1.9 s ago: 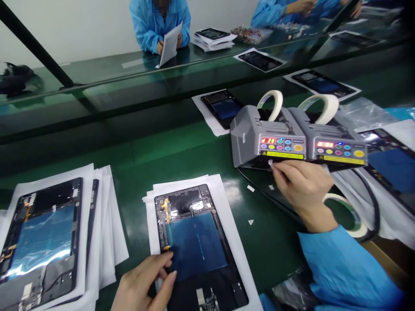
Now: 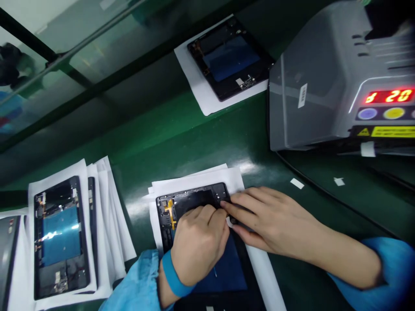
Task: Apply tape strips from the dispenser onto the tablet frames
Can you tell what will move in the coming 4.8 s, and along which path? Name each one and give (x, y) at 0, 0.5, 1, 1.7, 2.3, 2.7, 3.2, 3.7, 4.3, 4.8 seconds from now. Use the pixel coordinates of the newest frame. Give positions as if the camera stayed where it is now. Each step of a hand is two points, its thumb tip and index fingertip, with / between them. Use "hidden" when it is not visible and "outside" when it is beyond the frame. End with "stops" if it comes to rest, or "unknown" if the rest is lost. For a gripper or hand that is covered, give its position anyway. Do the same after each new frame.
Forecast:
short white tape strip: (230, 222) (228, 230) (225, 214) (221, 207) stops
long white tape strip: outside outside outside outside outside outside outside (293, 192) (169, 209) (168, 208)
left hand: (223, 218)/(226, 219) (216, 213)/(217, 217) (216, 213)/(217, 215) (216, 213)/(215, 217) (220, 210)/(216, 215) (217, 204)/(212, 211) (203, 235)/(203, 232) (176, 239)/(171, 221) (177, 239)/(174, 215) (175, 238)/(174, 215)
right hand: (234, 222)/(223, 205) (232, 230)/(224, 213) (231, 220)/(225, 207) (229, 211)/(225, 209) (255, 244)/(246, 220) (393, 214)/outside outside unknown

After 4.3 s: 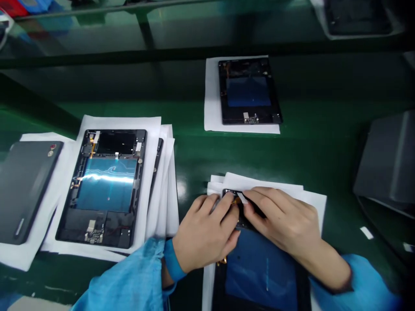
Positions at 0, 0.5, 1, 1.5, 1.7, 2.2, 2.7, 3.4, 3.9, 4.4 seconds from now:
black tablet frame with blue film: (249, 91) (249, 91) (249, 91) (249, 91) (214, 94) (240, 126) (278, 253) stops
white protective sheet: (241, 95) (241, 95) (241, 95) (241, 95) (205, 97) (228, 133) (265, 261) (264, 252) stops
long white tape strip: (243, 198) (238, 197) (235, 198) (233, 199) (233, 199) (233, 199) hidden hidden hidden hidden
short white tape strip: outside outside outside outside outside outside outside outside (325, 226) (328, 226)
left hand: (239, 232)/(238, 206) (238, 230)/(238, 205) (235, 231)/(235, 209) (232, 231)/(233, 210) (233, 230)/(236, 208) (232, 224)/(237, 207) (226, 202)/(227, 187) (212, 203)/(211, 186) (313, 231)/(301, 229) (312, 210)/(303, 209)
right hand: (247, 199)/(245, 194) (244, 199)/(242, 195) (245, 210)/(235, 199) (236, 146)/(236, 137) (221, 124)/(217, 121) (271, 193)/(256, 174) outside outside (334, 225)/(321, 208) (333, 224)/(315, 201)

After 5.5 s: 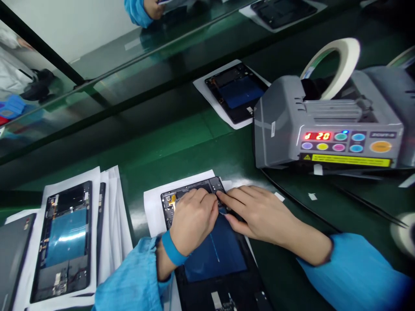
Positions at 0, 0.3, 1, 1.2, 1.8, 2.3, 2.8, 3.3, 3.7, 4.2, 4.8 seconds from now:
short white tape strip: (224, 215) (222, 216) (222, 215) (222, 213) (218, 195) stops
long white tape strip: (408, 181) (408, 181) (408, 181) (408, 181) (408, 181) (408, 181) (408, 181) (408, 181) (408, 181) outside (219, 222)
left hand: (215, 201)/(214, 206) (216, 202)/(216, 206) (216, 202)/(216, 206) (216, 202)/(216, 206) (215, 203)/(216, 207) (215, 203)/(216, 207) (214, 202)/(214, 208) (209, 199)/(212, 205) (210, 197)/(212, 203) (210, 201)/(213, 205) (169, 230)/(170, 216)
right hand: (226, 212)/(219, 195) (228, 214)/(221, 201) (227, 213)/(219, 202) (227, 208)/(221, 198) (226, 197)/(221, 193) (224, 198)/(222, 193) (223, 197)/(222, 198) (224, 216)/(217, 198) (414, 193)/outside (409, 214)/(403, 212) (226, 220)/(220, 199)

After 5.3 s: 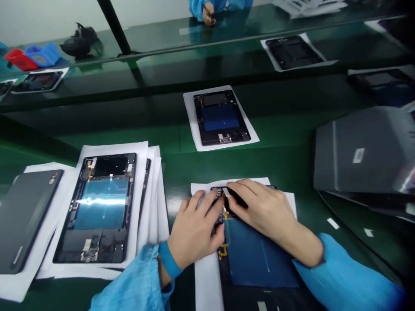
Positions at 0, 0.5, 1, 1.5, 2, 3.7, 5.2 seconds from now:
black tablet frame with blue film: (221, 117) (221, 117) (221, 117) (221, 117) (187, 122) (262, 272) (262, 272)
white protective sheet: (220, 118) (220, 118) (220, 118) (220, 118) (186, 123) (257, 269) (257, 269)
short white tape strip: (414, 202) (414, 202) (414, 202) (414, 202) (414, 202) (375, 221) (293, 235)
left hand: (220, 224)/(224, 199) (222, 225)/(225, 202) (221, 226)/(223, 201) (219, 203)/(215, 191) (193, 153)/(190, 144) outside (282, 226)/(278, 224)
right hand: (232, 193)/(228, 186) (229, 195)/(226, 191) (230, 203)/(222, 194) (281, 225)/(279, 200) (280, 224)/(276, 200) (387, 231)/(375, 225) (296, 234)/(283, 214)

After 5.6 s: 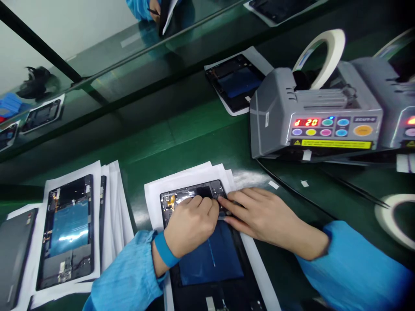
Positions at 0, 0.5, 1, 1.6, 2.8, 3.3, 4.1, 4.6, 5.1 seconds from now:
short white tape strip: (222, 219) (221, 218) (221, 222) (221, 204) (218, 198) stops
long white tape strip: (402, 162) (402, 162) (402, 162) (402, 162) (402, 162) (402, 162) (273, 207) (220, 226) (220, 228)
left hand: (214, 209)/(213, 209) (214, 207)/(213, 211) (214, 205)/(214, 211) (213, 205)/(214, 211) (213, 204)/(211, 213) (212, 204)/(213, 210) (210, 204)/(212, 208) (174, 227)/(175, 214) (173, 226)/(172, 213)
right hand: (226, 215)/(220, 199) (228, 216)/(220, 201) (226, 219)/(221, 203) (228, 206)/(221, 197) (222, 201)/(221, 201) (227, 221)/(219, 201) unknown

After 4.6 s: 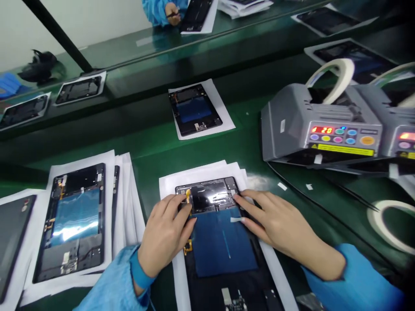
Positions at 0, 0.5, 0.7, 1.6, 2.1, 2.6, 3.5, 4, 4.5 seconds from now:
black tablet frame with blue film: (195, 110) (195, 110) (195, 110) (195, 110) (195, 110) (195, 110) (161, 126) (199, 154) (211, 242)
white protective sheet: (200, 109) (200, 109) (200, 109) (200, 109) (200, 109) (200, 109) (170, 126) (209, 160) (211, 236)
long white tape strip: (236, 219) (231, 222) (233, 220) (179, 193) (178, 195) (177, 195) hidden hidden hidden
left hand: (191, 218)/(192, 206) (189, 218)/(189, 204) (189, 218)/(190, 204) (191, 221)/(190, 201) (190, 219)/(190, 201) (189, 219)/(187, 199) (190, 219)/(187, 199) (181, 214)/(187, 204) (173, 193)/(173, 187)
right hand: (242, 214)/(235, 197) (242, 218)/(236, 201) (242, 217)/(235, 199) (193, 192)/(189, 188) (192, 193)/(189, 190) (192, 198)/(190, 196) (165, 155)/(165, 146) (196, 179)/(200, 178) unknown

